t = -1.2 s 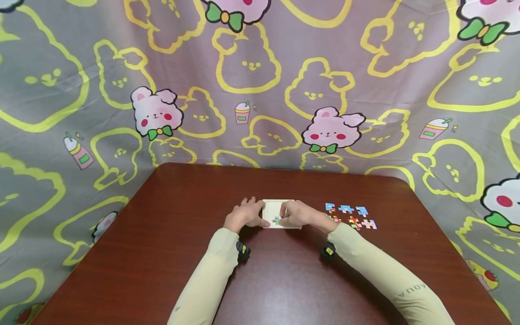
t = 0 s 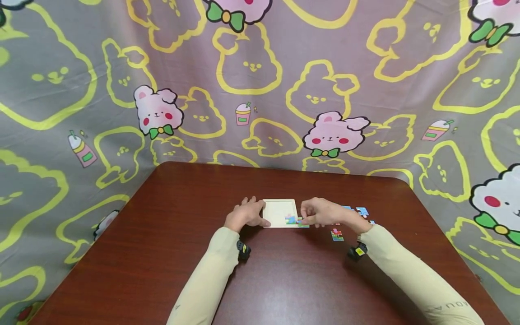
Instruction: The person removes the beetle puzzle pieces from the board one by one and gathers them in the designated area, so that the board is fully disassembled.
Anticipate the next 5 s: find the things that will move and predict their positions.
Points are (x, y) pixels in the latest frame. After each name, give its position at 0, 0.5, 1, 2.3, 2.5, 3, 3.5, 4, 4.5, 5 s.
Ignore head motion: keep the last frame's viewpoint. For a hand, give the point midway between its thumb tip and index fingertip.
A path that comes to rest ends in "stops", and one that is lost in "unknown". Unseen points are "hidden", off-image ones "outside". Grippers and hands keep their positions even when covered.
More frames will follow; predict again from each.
green-edged multicolored puzzle piece: (302, 223) (330, 228) (349, 236) (357, 244) stops
right hand: (303, 222) (330, 226) (349, 236) (349, 233) (337, 226) (311, 220) (294, 221) stops

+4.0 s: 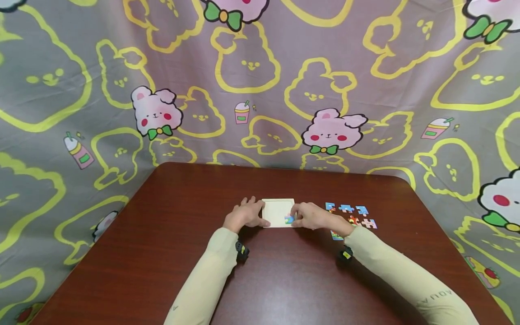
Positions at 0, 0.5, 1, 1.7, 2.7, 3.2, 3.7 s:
blue, pink and green corner puzzle piece: (289, 219) (289, 219) (289, 220) (302, 217) (349, 230) (370, 233) (376, 242)
right hand: (292, 222) (291, 220) (290, 219) (304, 215) (348, 226) (368, 229) (374, 238)

